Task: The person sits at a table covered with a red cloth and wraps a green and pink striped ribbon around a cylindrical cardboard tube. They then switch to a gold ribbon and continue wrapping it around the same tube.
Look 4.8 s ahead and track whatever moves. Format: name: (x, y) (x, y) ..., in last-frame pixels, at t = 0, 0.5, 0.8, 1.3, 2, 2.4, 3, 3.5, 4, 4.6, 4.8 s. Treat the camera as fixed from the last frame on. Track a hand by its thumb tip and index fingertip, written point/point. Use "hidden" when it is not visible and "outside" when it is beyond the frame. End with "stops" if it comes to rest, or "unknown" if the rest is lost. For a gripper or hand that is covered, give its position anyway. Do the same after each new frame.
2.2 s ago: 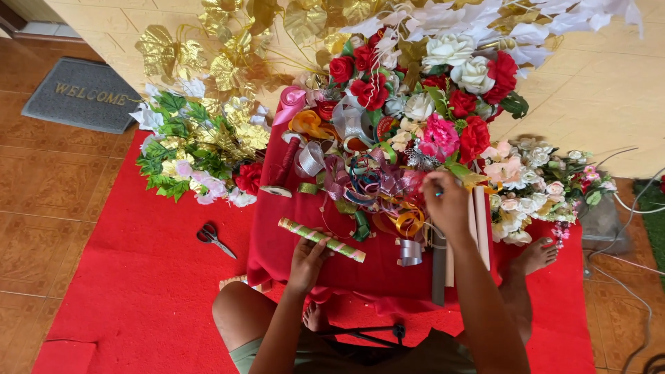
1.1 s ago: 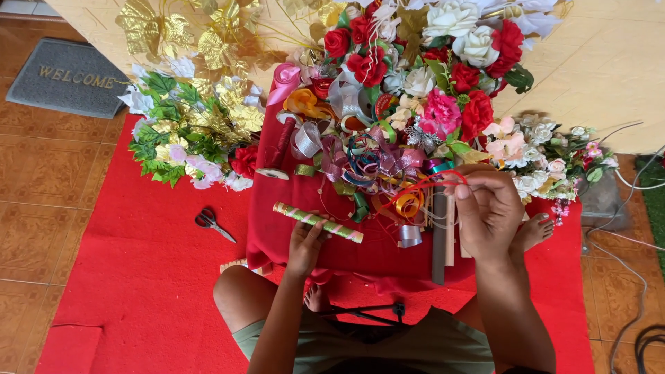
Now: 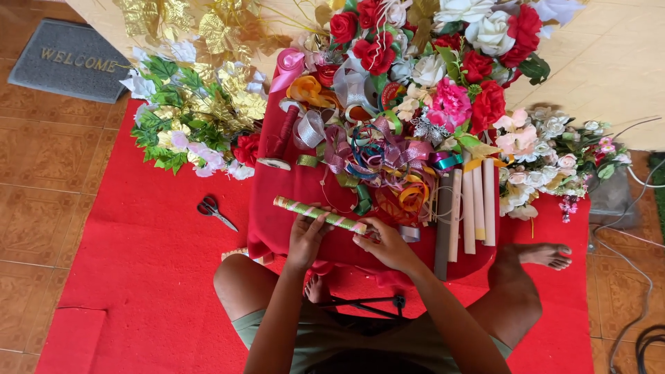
green and pink striped cardboard tube: (320, 215) (318, 215) (319, 214) (319, 214) (321, 219) (327, 228) (359, 257) (331, 273) (325, 269) (326, 269) (332, 268)
left hand: (322, 217)/(320, 204) (319, 216)/(317, 205) (320, 215)/(317, 204) (321, 216)/(319, 205) (327, 224)/(321, 204) (338, 243)/(327, 205) (366, 280)/(367, 232) (348, 266)/(354, 258) (342, 258)/(343, 251) (342, 258)/(343, 252) (348, 257)/(348, 251)
right hand: (356, 243)/(357, 225) (353, 240)/(359, 219) (356, 231)/(355, 222) (358, 230)/(356, 222) (361, 233)/(362, 219) (378, 229)/(371, 224) (378, 254)/(367, 242) (364, 242)/(361, 227) (368, 241)/(361, 231) (370, 224)/(368, 211) (395, 215)/(388, 201)

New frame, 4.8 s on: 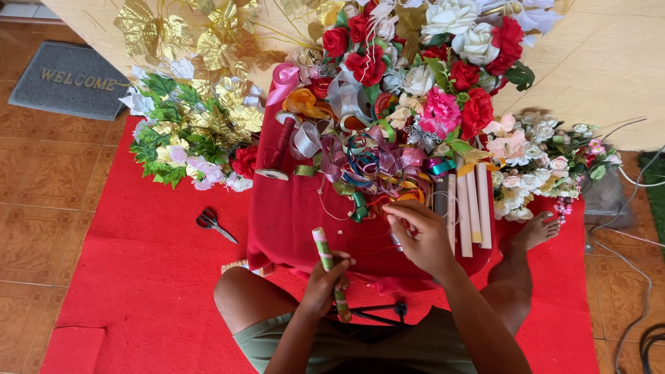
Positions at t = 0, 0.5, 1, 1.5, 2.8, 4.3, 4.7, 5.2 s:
green and pink striped cardboard tube: (331, 274) (331, 273) (290, 277) (243, 297) (321, 293) (335, 278) (341, 279) (353, 280)
thin red ribbon: (383, 222) (371, 251) (359, 246) (331, 255) (358, 251) (354, 247) (356, 247) (353, 240)
left hand: (347, 263)/(347, 257) (344, 258)/(347, 244) (310, 270)/(307, 267) (268, 288)/(262, 288) (349, 315)/(351, 302) (333, 257)/(349, 261) (356, 281)/(356, 260) (369, 288)/(363, 279)
right hand: (391, 220)/(384, 206) (354, 281)/(343, 259) (357, 271)/(355, 245) (345, 273)/(339, 247) (350, 274)/(352, 298) (361, 265)/(352, 261) stops

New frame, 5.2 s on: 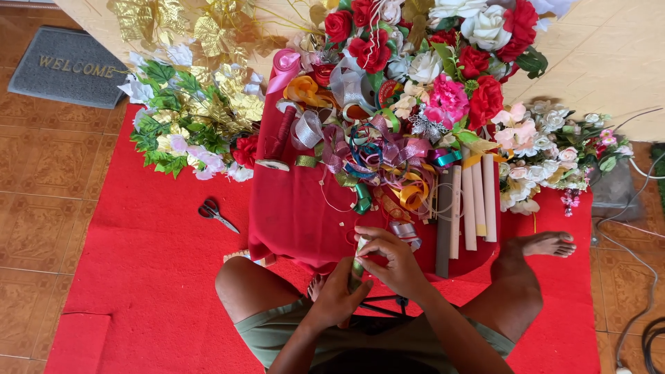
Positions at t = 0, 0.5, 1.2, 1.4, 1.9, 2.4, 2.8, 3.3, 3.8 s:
green and pink striped cardboard tube: (355, 274) (357, 291) (357, 273) (357, 273) (358, 273) (358, 276) (358, 277) (356, 285) (354, 287)
left hand: (372, 282)/(365, 274) (376, 288)/(373, 255) (377, 276)/(371, 250) (378, 274)/(369, 251) (368, 265)/(370, 255) (368, 267)/(370, 259) (368, 267)/(373, 261) (368, 268)/(375, 264) (368, 267)/(374, 266)
right hand: (359, 262)/(358, 257) (364, 261)/(363, 256) (367, 262)/(366, 259) (366, 263)/(365, 261) (368, 262)/(365, 258) (377, 251)/(370, 243) (378, 246)/(371, 242) stops

